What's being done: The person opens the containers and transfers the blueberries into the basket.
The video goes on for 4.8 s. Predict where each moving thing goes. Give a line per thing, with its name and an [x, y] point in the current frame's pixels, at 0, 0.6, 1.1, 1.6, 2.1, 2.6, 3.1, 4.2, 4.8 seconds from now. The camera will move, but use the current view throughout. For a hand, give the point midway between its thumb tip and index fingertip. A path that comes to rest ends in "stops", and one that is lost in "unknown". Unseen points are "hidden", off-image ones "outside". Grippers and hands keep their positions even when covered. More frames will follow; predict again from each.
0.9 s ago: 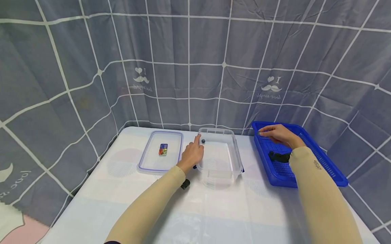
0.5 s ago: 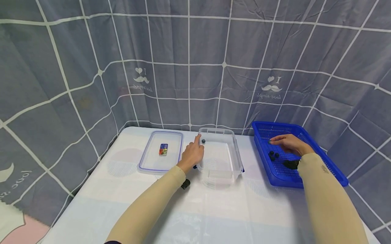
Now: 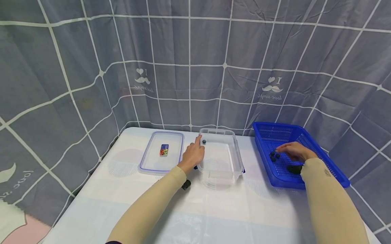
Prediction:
right hand: [275, 152] [272, 147] [256, 133] [238, 128] [218, 130] [208, 135] [204, 139] [201, 143] [201, 144]

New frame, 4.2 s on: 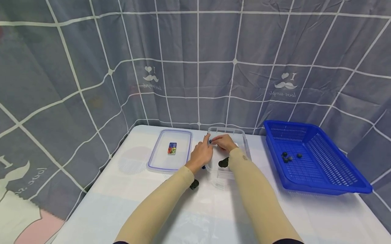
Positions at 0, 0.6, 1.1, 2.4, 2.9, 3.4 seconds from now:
dark blueberry: [210, 142] [211, 142] [213, 140] [244, 129] [264, 130] [284, 139]
right hand: [210, 142] [210, 142] [211, 141] [243, 128] [263, 131] [284, 140]

